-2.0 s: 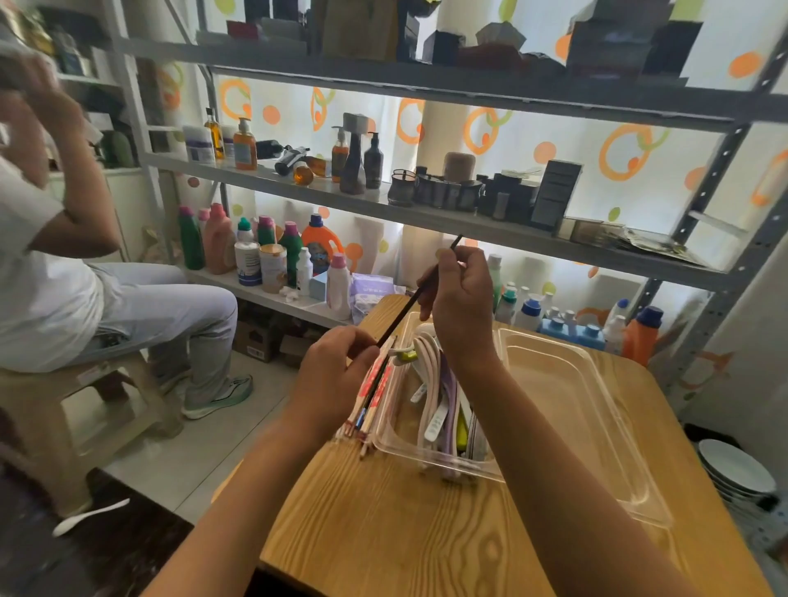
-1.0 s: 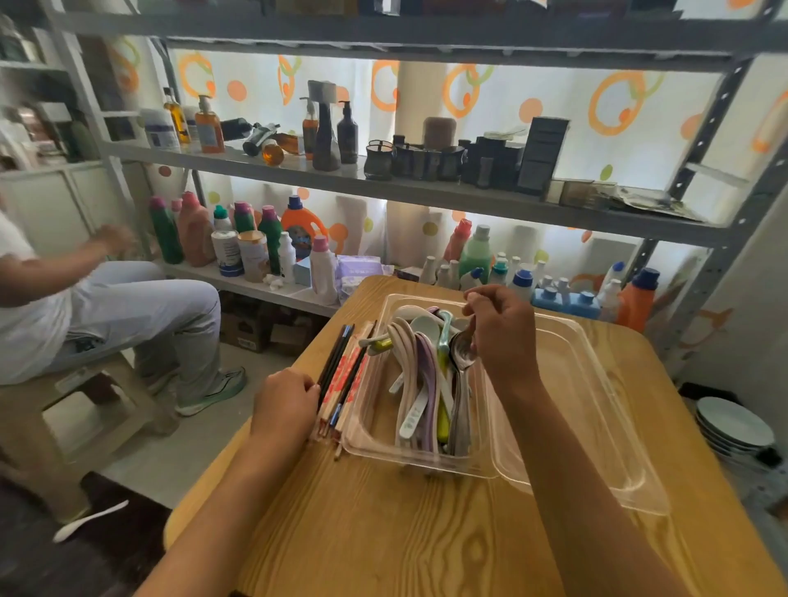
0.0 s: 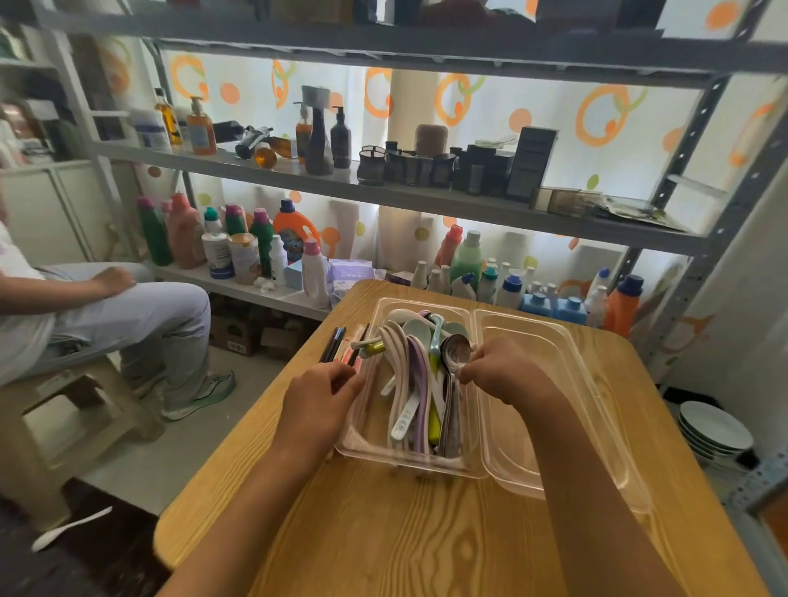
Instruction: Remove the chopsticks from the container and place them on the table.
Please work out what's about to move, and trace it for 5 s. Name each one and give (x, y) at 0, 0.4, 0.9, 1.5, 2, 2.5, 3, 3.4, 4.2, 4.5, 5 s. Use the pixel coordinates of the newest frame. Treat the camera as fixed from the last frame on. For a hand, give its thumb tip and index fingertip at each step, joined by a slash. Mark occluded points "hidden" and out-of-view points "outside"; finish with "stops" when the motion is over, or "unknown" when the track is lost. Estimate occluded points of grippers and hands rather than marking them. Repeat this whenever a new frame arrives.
chopsticks in red-printed wrapper: hidden hidden hidden hidden hidden hidden (455, 389) (443, 329) (284, 328) (286, 363) (305, 364)
left hand: (364, 373)/(361, 367) (363, 376)/(363, 372) (362, 376)/(364, 372) (360, 375)/(359, 366) (361, 378)/(360, 368) (360, 377)/(360, 370) (360, 370)/(362, 375) (391, 333)/(397, 360) (284, 371)/(289, 378) (272, 394)/(275, 408) (290, 396)/(289, 410)
right hand: (457, 374)/(463, 378) (459, 376)/(460, 378) (433, 371)/(435, 373) (438, 392)/(438, 377) (437, 398)/(437, 371) (440, 406)/(441, 383) (445, 378)/(452, 395) (438, 329)/(431, 361) (432, 364)/(422, 376) (448, 387)/(452, 381) (447, 405)/(449, 388)

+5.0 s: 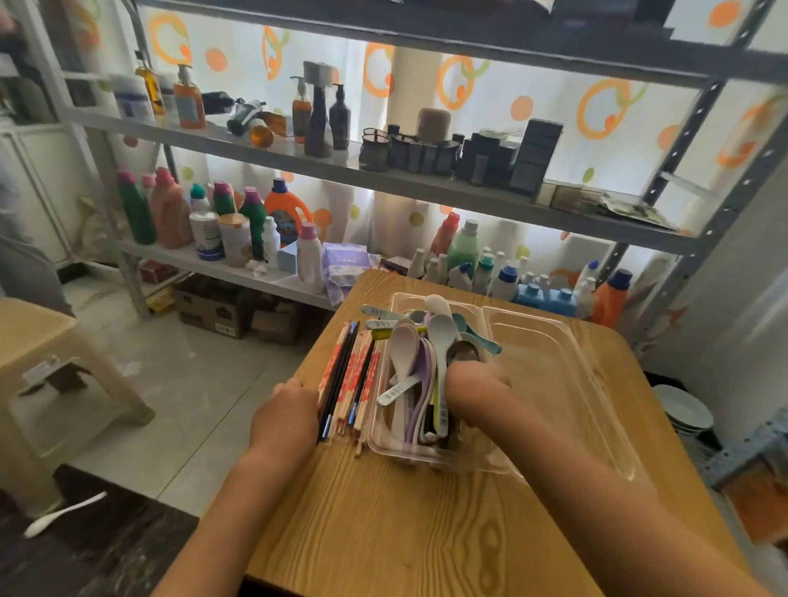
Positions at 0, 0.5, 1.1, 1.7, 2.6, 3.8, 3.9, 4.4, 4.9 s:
chopsticks in red-printed wrapper: hidden hidden hidden hidden hidden (501, 328) (473, 315) (320, 366) (334, 372)
long pale green plastic spoon: (442, 366) (442, 366) (437, 361) (437, 363) (437, 363) (453, 378) stops
left hand: (314, 394)/(312, 407) (347, 374)/(346, 378) (385, 379)/(389, 382) (385, 380)/(385, 380) (386, 383)/(385, 390) (445, 365)/(450, 376) (430, 365)/(437, 373) (308, 377)/(298, 396) (309, 393)/(303, 397)
right hand: (466, 402)/(466, 385) (456, 409)/(455, 397) (448, 399)/(449, 391) (444, 396)/(450, 385) (464, 379)/(469, 380) (447, 338)/(445, 352) (434, 338)/(427, 350) (444, 351)/(440, 367) (464, 382)/(472, 387)

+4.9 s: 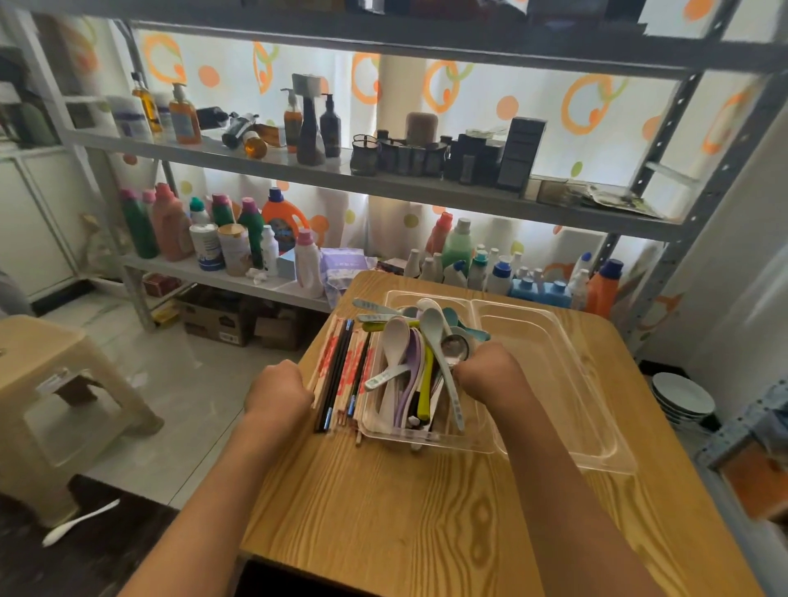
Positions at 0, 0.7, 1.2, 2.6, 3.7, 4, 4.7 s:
thin brown chopstick: hidden hidden hidden hidden (376, 290) (325, 355) (345, 359)
long pale green plastic spoon: (443, 363) (437, 347) (438, 345) (434, 348) (445, 380) stops
left hand: (306, 387)/(301, 392) (310, 376)/(312, 386) (375, 371)/(376, 366) (375, 373)/(379, 374) (368, 355)/(375, 361) (319, 372)/(320, 387) (345, 384)/(335, 397)
right hand: (453, 371)/(461, 374) (457, 383)/(457, 376) (452, 389)/(455, 374) (444, 395)/(447, 391) (374, 310)/(380, 326) (407, 307)/(402, 327) (439, 320)/(435, 337)

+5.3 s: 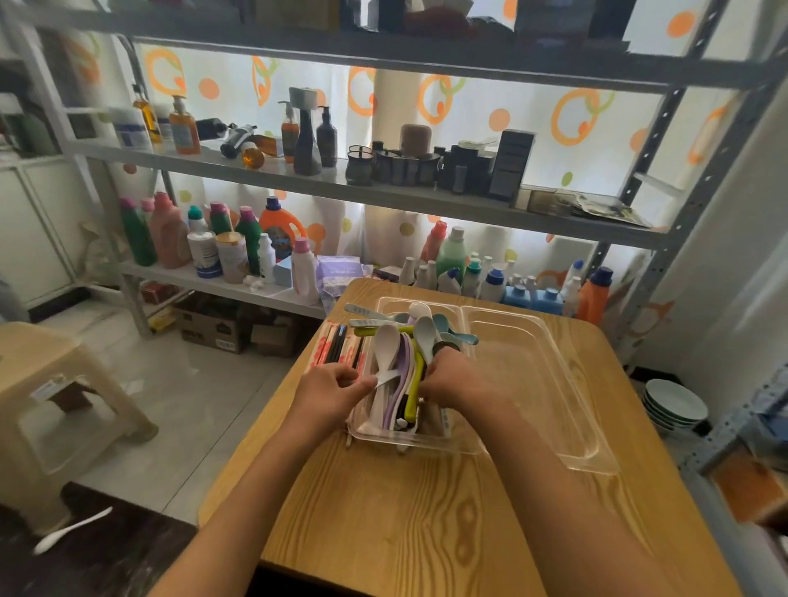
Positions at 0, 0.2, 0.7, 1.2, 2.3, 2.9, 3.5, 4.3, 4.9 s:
long pale green plastic spoon: (427, 347) (427, 347) (439, 342) hidden (433, 367) (433, 355) (440, 354) (437, 356) (427, 371)
left hand: (377, 374)/(366, 375) (389, 401)/(368, 371) (376, 395)/(366, 363) (378, 396)/(369, 365) (377, 399)/(367, 364) (379, 401)/(370, 370) (378, 400)/(369, 369) (378, 401)/(369, 373) (380, 395)/(370, 381)
right hand: (419, 388)/(424, 381) (423, 386)/(420, 385) (425, 385)/(434, 380) (424, 372)/(429, 374) (449, 388)/(451, 402) (438, 399)/(439, 408) (434, 401)/(436, 402) (429, 414)/(432, 411) (441, 374)/(445, 393)

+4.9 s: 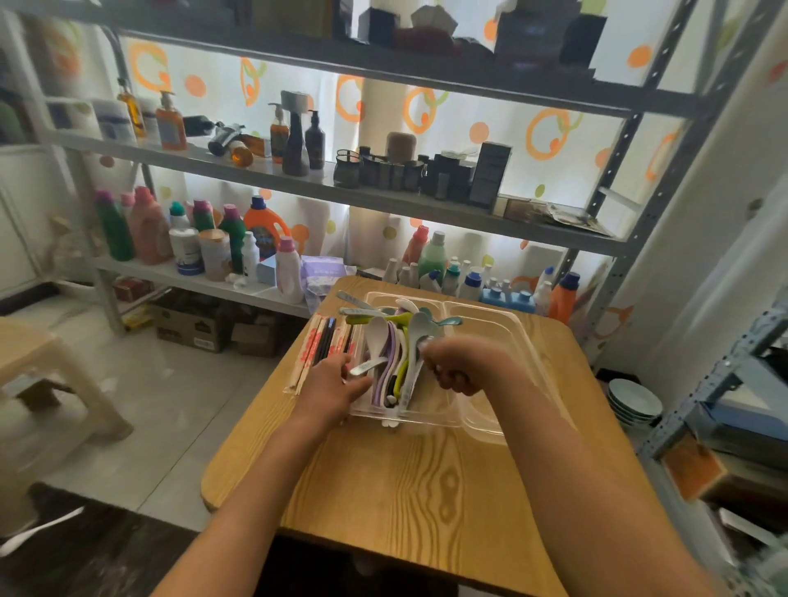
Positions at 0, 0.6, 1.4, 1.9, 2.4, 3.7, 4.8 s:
dark chopstick: hidden (447, 326) (321, 249) (293, 308) (338, 357) hidden hidden
left hand: (371, 377)/(362, 365) (369, 333)/(378, 337) (351, 325)/(358, 328) (302, 351)/(305, 363) (328, 382)/(326, 386) (368, 391)/(358, 383) (368, 392)/(358, 382)
right hand: (427, 358)/(431, 375) (438, 303)/(440, 321) (332, 292)/(328, 304) (364, 296)/(358, 297) (413, 313)/(402, 322) (398, 389)/(397, 385) (405, 398)/(384, 375)

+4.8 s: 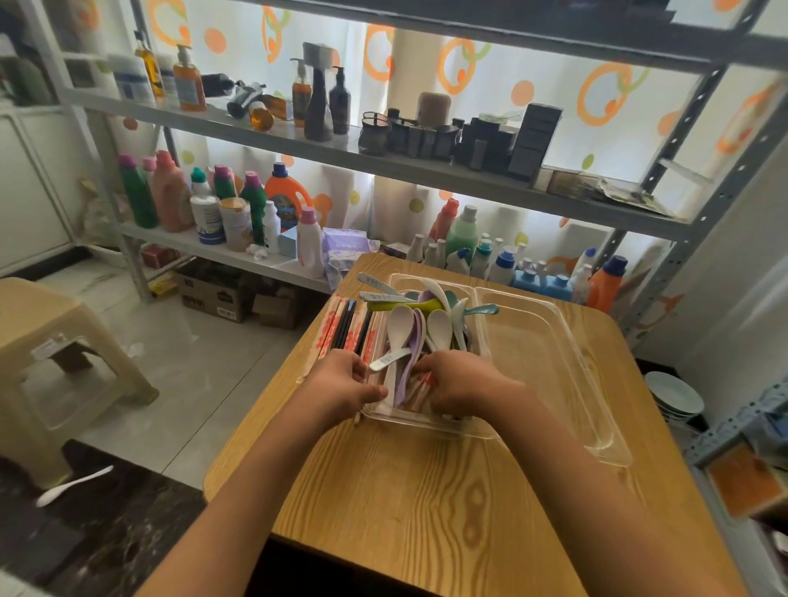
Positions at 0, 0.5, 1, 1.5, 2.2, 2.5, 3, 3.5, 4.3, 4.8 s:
chopsticks in red-printed wrapper: (420, 391) (416, 392) (417, 374) (432, 319) (332, 309) (324, 342) (338, 357) (339, 332) stops
chopsticks in red-printed wrapper: hidden hidden hidden hidden hidden hidden hidden hidden (418, 381) (435, 325)
left hand: (387, 391)/(377, 379) (388, 390)/(377, 377) (388, 392)/(377, 382) (394, 368)/(374, 347) (331, 339)/(330, 323) (326, 361)/(324, 357) (336, 367)/(332, 369) (381, 375)/(373, 368) (384, 389)/(377, 373) (386, 387)/(379, 376)
right hand: (429, 398)/(406, 370) (420, 385)/(403, 372) (413, 377)/(403, 362) (437, 268)/(439, 246) (417, 270)/(419, 255) (422, 343)/(421, 348) (412, 396)/(410, 389) (406, 405)/(410, 394) (415, 389)/(419, 394) (448, 273)/(448, 295)

